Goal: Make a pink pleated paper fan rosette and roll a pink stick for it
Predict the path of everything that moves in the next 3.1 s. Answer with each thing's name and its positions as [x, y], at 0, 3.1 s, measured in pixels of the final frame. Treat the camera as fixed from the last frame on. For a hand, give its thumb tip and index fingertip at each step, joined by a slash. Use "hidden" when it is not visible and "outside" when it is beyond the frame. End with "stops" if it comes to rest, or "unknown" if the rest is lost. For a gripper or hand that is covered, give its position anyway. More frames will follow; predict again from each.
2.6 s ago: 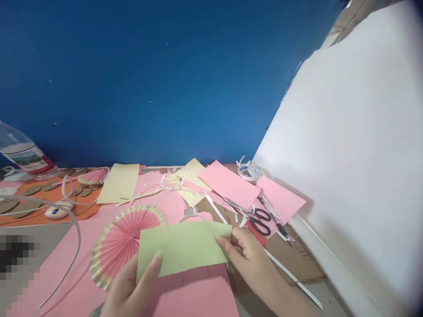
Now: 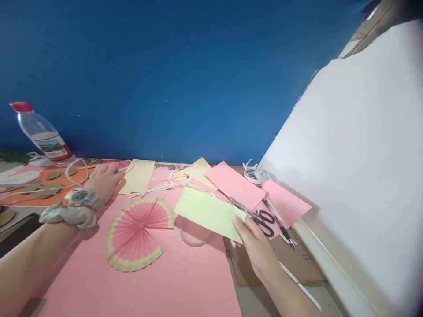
light green paper sheet: [210, 212] [217, 192]
left hand: [123, 182]/[122, 177] [152, 174]/[150, 171]
right hand: [232, 214]/[226, 209] [216, 247]/[210, 251]

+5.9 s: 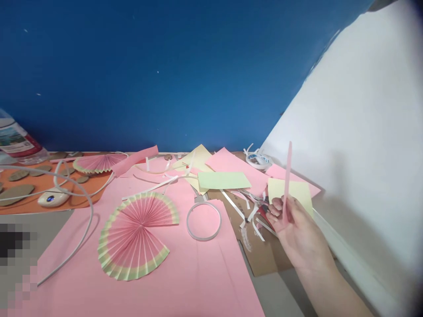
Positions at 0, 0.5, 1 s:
flat pink paper strip: [288, 181] [258, 192] [219, 233]
right hand: [285, 196]/[284, 206] [265, 200]/[264, 211] [236, 234]/[246, 243]

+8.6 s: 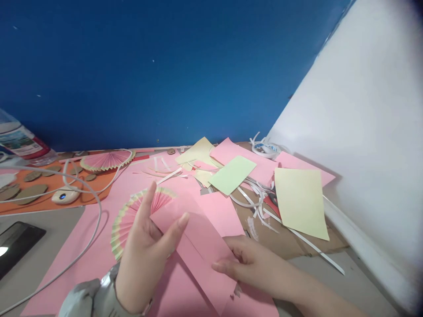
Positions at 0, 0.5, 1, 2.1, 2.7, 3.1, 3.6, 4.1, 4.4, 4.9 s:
creased pink paper strip: [197, 247] [195, 246] [207, 216] [211, 221] [214, 225] [214, 226] [211, 233] [217, 230] [240, 251] [234, 267]
left hand: [189, 215]/[153, 186] [182, 203]/[179, 205] [173, 199]/[167, 211] [199, 234]/[192, 227] [186, 225]/[184, 220] [175, 226]/[178, 232] [186, 230]/[179, 214] [185, 237]/[184, 241] [178, 244]/[178, 266] [227, 265]/[214, 245]
right hand: [214, 261]/[227, 271] [213, 252]/[221, 266] [237, 208]/[242, 218] [248, 203]/[248, 214] [246, 201]/[243, 206] [255, 206]/[259, 219] [244, 221]/[248, 227] [255, 230]/[258, 232] [273, 205]/[244, 220] [223, 279]/[235, 279]

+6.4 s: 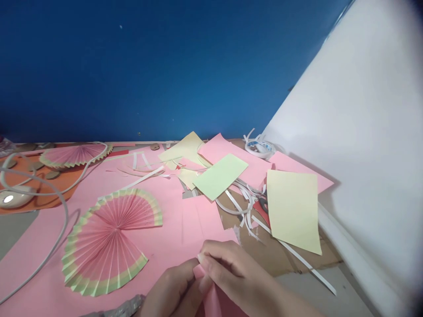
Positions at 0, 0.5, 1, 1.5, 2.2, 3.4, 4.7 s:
creased pink paper strip: [211, 299] [212, 304] [213, 307] [214, 306] [215, 292] [198, 271] [174, 262]
left hand: [217, 273]/[215, 295] [213, 275]/[211, 295] [214, 276]/[221, 303] [194, 244]/[185, 268] [183, 234]/[180, 267] [184, 239]/[181, 263] [185, 246]/[183, 240]
right hand: [200, 257]/[221, 274] [200, 258]/[222, 274] [200, 263]/[223, 277] [200, 260]/[218, 277] [197, 259]/[213, 267] [197, 266]/[214, 278] [200, 272]/[223, 299]

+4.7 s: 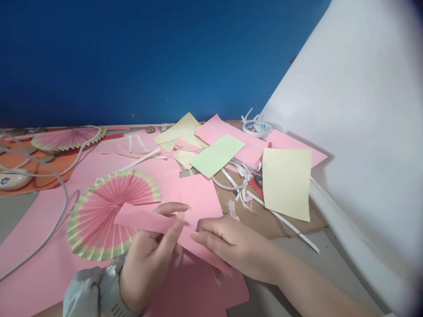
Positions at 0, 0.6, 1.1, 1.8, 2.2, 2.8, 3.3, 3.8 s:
creased pink paper strip: [172, 229] [153, 221] [212, 251] [159, 206] [159, 207] [152, 199] [178, 223] [200, 249]
left hand: [181, 216]/[180, 212] [157, 202]/[167, 197] [210, 265]/[213, 275] [222, 296]/outside [216, 296]/outside [210, 256]/[202, 257] [189, 222]/[187, 243] [198, 232]/[190, 269]
right hand: [195, 234]/[217, 255] [217, 200]/[217, 220] [206, 201]/[206, 215] [194, 207]/[191, 206] [197, 208]/[194, 205] [201, 207]/[206, 217] [196, 231]/[209, 238] [204, 234]/[220, 239]

